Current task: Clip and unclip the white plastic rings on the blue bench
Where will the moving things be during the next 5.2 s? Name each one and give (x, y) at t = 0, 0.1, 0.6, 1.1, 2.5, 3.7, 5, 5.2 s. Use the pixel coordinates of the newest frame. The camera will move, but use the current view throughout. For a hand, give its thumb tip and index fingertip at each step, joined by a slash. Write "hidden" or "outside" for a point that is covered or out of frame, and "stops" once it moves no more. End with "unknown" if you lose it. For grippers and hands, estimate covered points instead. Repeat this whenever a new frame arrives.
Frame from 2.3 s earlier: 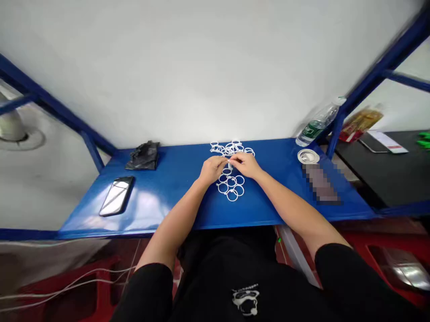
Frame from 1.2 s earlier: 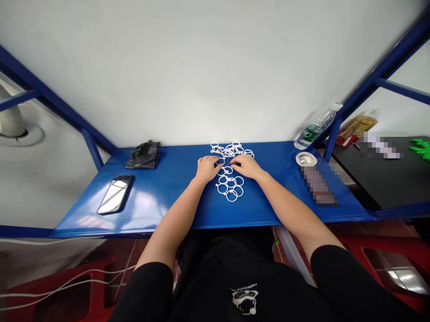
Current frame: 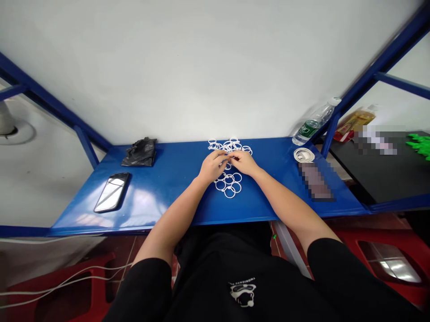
white plastic ring: (226, 157) (225, 157) (225, 158) (225, 159) (228, 167) (231, 172) stops
white plastic ring: hidden hidden hidden hidden (240, 158) (233, 156) (236, 165) (236, 165)
left hand: (226, 159)/(229, 158) (224, 158)/(225, 156) (225, 163)/(225, 160) (225, 161)/(226, 162) (224, 166)/(216, 169) (227, 161)/(227, 159) stops
right hand: (230, 158)/(224, 158) (230, 158)/(225, 157) (236, 163)/(229, 163) (228, 160)/(224, 160) (245, 159)/(235, 157) (233, 156)/(227, 155) (240, 152)/(232, 150) (250, 151)/(243, 146)

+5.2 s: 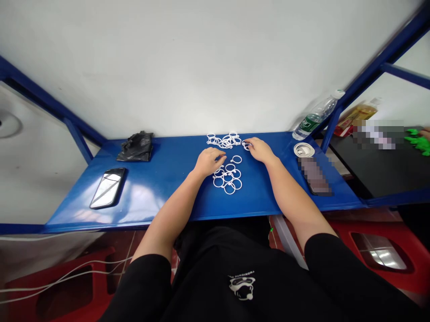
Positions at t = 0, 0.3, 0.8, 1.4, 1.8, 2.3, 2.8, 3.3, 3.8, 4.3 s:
white plastic ring: (247, 146) (246, 148) (234, 151) (229, 154) (228, 155) (226, 151) (220, 161) hidden hidden hidden
white plastic ring: hidden hidden hidden (249, 145) (249, 145) (245, 148) (241, 150) (238, 152) (226, 153) (226, 156)
right hand: (249, 145)/(243, 141) (246, 147)/(242, 144) (234, 149)/(229, 140) (228, 153)/(224, 152) (226, 154)/(224, 154) (235, 144)/(233, 143) (245, 148)/(241, 145) (235, 155)/(232, 154) (227, 154)/(222, 153) (227, 153)/(223, 154)

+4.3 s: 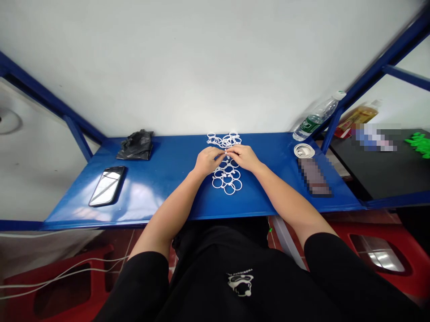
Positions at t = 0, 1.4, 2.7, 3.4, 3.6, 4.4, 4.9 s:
white plastic ring: (226, 156) (247, 162) (247, 162) hidden hidden hidden hidden
left hand: (225, 154)/(225, 154) (221, 153)/(222, 155) (227, 162)/(228, 161) (224, 159)/(227, 156) (223, 157)/(226, 154) (223, 157)/(223, 154) (222, 153)/(222, 142)
right hand: (227, 153)/(223, 154) (238, 143)/(235, 140) (239, 144)/(235, 141) (228, 152)/(223, 144) (227, 153)/(221, 147) (231, 148)/(225, 144) (229, 150)/(224, 145)

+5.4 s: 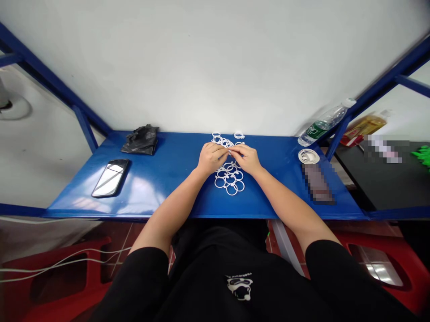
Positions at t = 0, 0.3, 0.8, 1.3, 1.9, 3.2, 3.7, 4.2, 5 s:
left hand: (228, 152)/(228, 151) (228, 153)/(229, 151) (227, 152)/(226, 153) (229, 155)/(232, 151) (230, 153)/(232, 152) (227, 153)/(226, 154) (231, 160)/(231, 160) (229, 158)/(230, 157) (226, 153)/(228, 144)
right hand: (230, 151)/(226, 150) (230, 151)/(228, 151) (230, 153)/(229, 155) (233, 151)/(231, 152) (233, 151)/(231, 152) (235, 148)/(234, 145) (240, 150)/(237, 146) (239, 150)/(240, 147) (236, 150)/(237, 136)

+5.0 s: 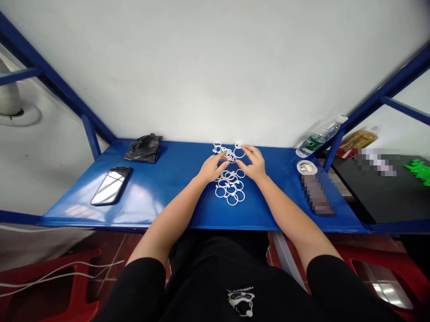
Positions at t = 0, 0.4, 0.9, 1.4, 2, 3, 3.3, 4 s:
white plastic ring: (239, 153) (240, 161) (241, 165) (239, 164) (235, 159) (231, 162) (231, 162) hidden
left hand: (227, 162)/(229, 154) (230, 168)/(232, 167) (230, 170)/(232, 169) (230, 170)/(232, 167) (227, 163)/(229, 156) (230, 163)/(230, 161) (231, 163)/(230, 163) (223, 160)/(224, 161)
right hand: (237, 159)/(238, 146) (239, 158)/(234, 154) (235, 167)/(234, 165) (244, 165)/(235, 162) (237, 159)/(237, 160) (232, 162)/(228, 160) (232, 162)/(231, 164) (234, 165)/(231, 159)

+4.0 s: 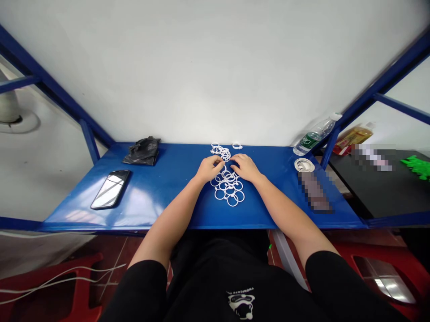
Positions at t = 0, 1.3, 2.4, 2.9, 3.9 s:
left hand: (221, 161)/(222, 162) (226, 167)/(228, 159) (228, 169)/(230, 164) (227, 163)/(228, 161) (221, 162)/(221, 160)

